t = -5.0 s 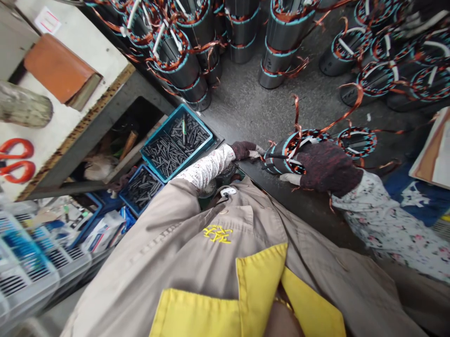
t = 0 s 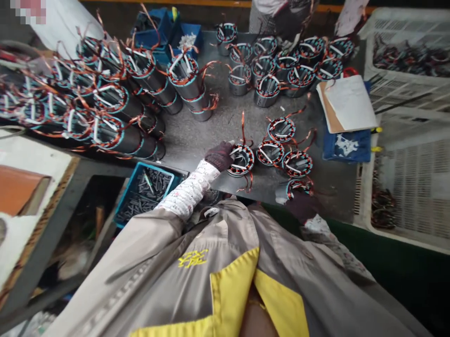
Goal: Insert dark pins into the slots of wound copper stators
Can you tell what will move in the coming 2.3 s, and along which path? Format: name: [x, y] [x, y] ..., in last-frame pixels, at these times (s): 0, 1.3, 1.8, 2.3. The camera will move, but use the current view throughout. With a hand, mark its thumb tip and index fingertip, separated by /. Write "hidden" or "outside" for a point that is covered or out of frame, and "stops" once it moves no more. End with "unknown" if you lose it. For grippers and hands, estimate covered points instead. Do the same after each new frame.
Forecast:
wound copper stator with teal rim: [297, 191] hidden hidden [273, 179]
left hand: [231, 157]/[233, 144] [240, 146]/[240, 136] [245, 160]/[247, 147] [245, 161]/[243, 156]

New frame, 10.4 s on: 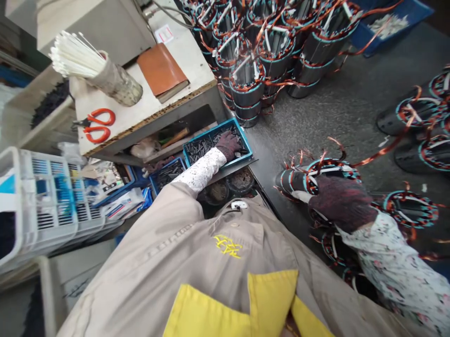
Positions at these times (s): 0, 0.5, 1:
dark pin: hidden [229, 145] [261, 153]
left hand: [234, 153]/[237, 152] [228, 146]/[230, 140] [269, 154]/[264, 153]

